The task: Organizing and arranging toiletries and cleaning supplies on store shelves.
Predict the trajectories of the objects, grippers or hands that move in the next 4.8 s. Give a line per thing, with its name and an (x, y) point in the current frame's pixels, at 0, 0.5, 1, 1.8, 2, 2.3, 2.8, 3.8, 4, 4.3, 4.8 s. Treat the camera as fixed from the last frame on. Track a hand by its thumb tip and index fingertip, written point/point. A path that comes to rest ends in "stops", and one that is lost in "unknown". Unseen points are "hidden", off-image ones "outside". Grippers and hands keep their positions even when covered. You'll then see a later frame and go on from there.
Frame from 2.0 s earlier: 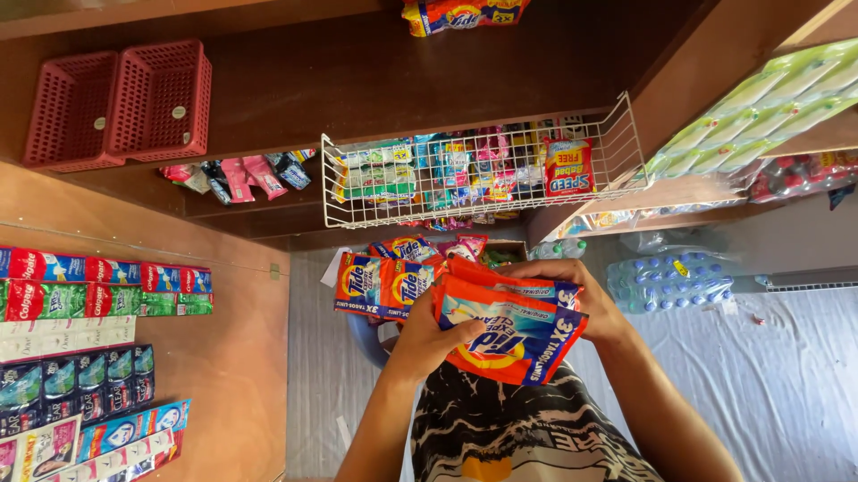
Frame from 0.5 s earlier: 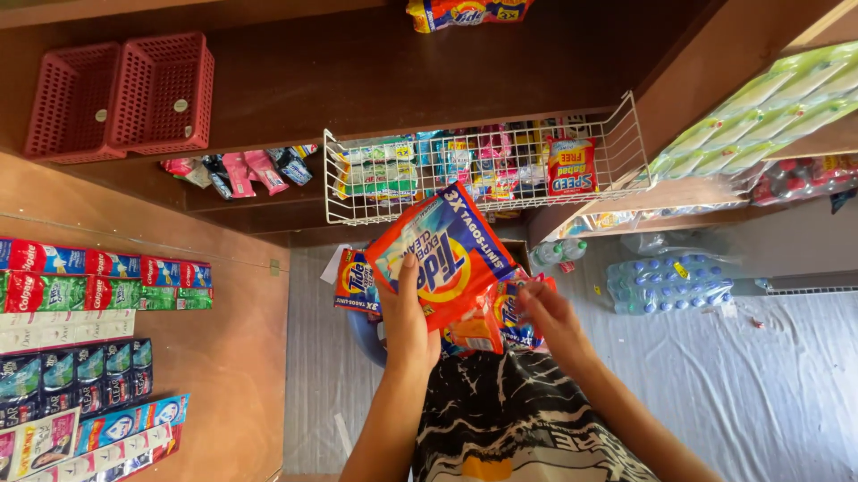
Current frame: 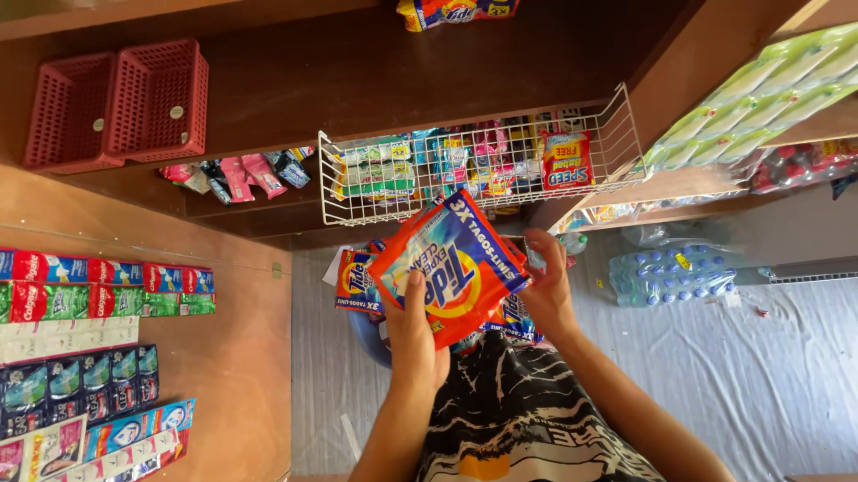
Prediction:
strip of orange Tide detergent sachets: (450, 270) (461, 279) (457, 272) (447, 269) (469, 291) (496, 280) (514, 268) (515, 286) (518, 284) (517, 290) (505, 279)
left hand: (416, 276)/(403, 255) (427, 293)/(411, 261) (426, 275)/(419, 243) (399, 263)/(422, 250) (394, 264)/(417, 250) (401, 281)/(439, 252) (405, 279)/(435, 249) (432, 307)/(454, 287) (422, 302)/(459, 284) (422, 312)/(466, 302) (427, 282)/(454, 264)
right hand: (502, 281)/(524, 239) (522, 273)/(487, 269) (522, 280)/(517, 265) (514, 318)/(507, 263) (545, 306)/(525, 265) (592, 275)/(549, 249) (602, 261)/(553, 237) (594, 272)/(576, 230) (581, 268)/(573, 223) (565, 273)/(574, 224) (613, 253)/(551, 224)

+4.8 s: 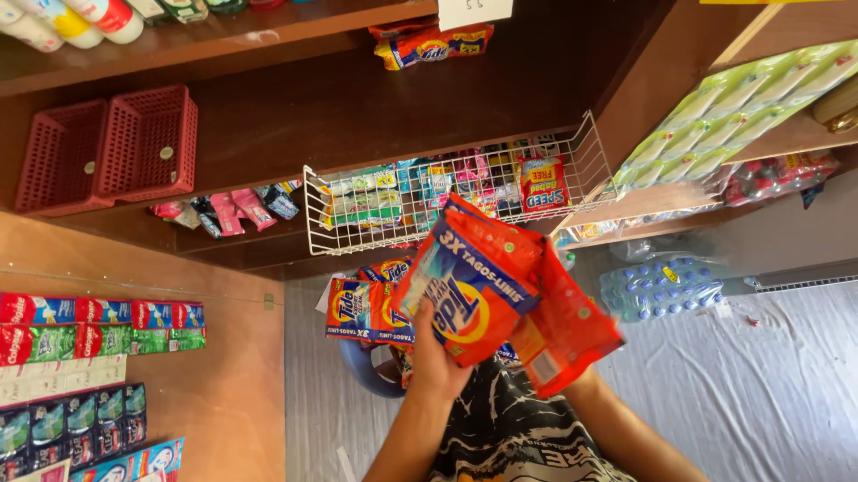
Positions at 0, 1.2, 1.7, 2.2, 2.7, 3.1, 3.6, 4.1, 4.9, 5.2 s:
strip of orange Tide detergent sachets: (499, 295) (551, 332) (558, 313) (528, 350) (484, 322) (487, 328) (480, 319) (494, 334) (472, 297) (488, 303)
left hand: (423, 300)/(449, 281) (469, 349)/(455, 311) (480, 368)/(477, 336) (517, 359)/(486, 297) (487, 340)/(473, 314) (472, 346)/(468, 322) (492, 362)/(475, 326) (503, 374)/(483, 337) (455, 316)/(446, 293) (456, 316)/(459, 294)
right hand: (601, 266)/(541, 240) (526, 307)/(496, 302) (540, 298)/(508, 296) (524, 311)/(505, 291) (575, 327)/(525, 312) (524, 341)/(520, 303) (521, 334)/(540, 288) (514, 324)/(518, 309) (539, 346)/(552, 293) (530, 337)/(538, 304)

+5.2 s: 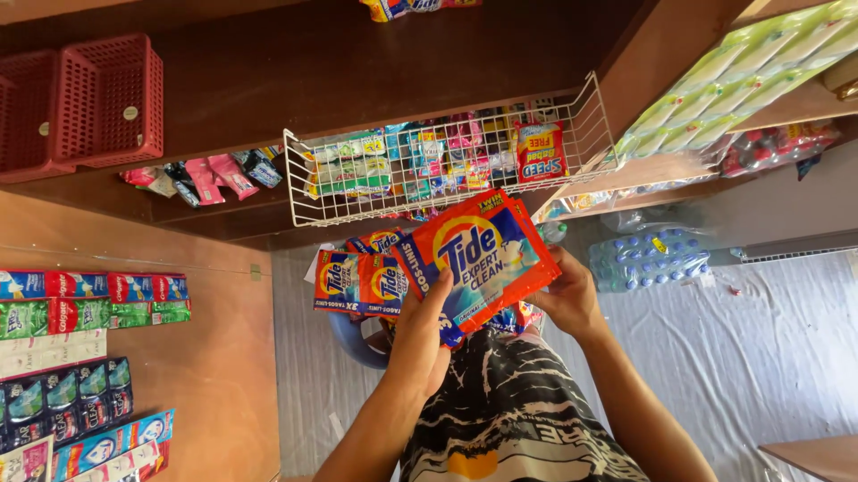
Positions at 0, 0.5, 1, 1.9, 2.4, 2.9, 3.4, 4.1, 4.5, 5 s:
strip of orange Tide detergent sachets: (476, 262) (488, 296) (475, 255) (452, 275) (493, 285) (497, 298) (492, 305) (491, 303) (527, 258) (506, 296)
left hand: (441, 274)/(445, 252) (441, 299)/(462, 293) (481, 309)/(451, 256) (409, 255)/(396, 240) (479, 300)/(467, 263) (534, 352)/(461, 276) (450, 319)/(448, 269) (477, 324)/(461, 273) (512, 324)/(468, 269) (501, 289)/(467, 227)
right hand: (518, 297)/(527, 263) (515, 302)/(544, 283) (509, 243)/(518, 225) (536, 314)/(530, 296) (522, 220)/(513, 216) (524, 238)/(518, 230) (508, 292)/(524, 228) (517, 317)/(528, 239) (566, 275)/(513, 245) (511, 306)/(516, 257)

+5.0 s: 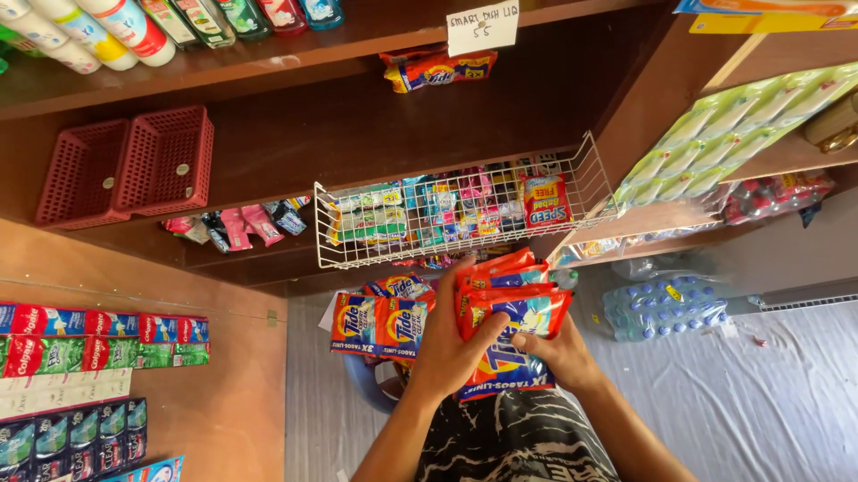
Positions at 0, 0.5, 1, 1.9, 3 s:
strip of orange Tide detergent sachets: (509, 325) (497, 342) (515, 310) (498, 321) (508, 334)
left hand: (503, 315)/(472, 261) (473, 297)/(465, 285) (439, 320)/(457, 284) (464, 312)/(453, 294) (503, 343)/(474, 312)
right hand: (516, 337)/(519, 292) (521, 322)/(507, 302) (541, 300)/(519, 290) (518, 312)/(542, 269) (535, 310)/(535, 296)

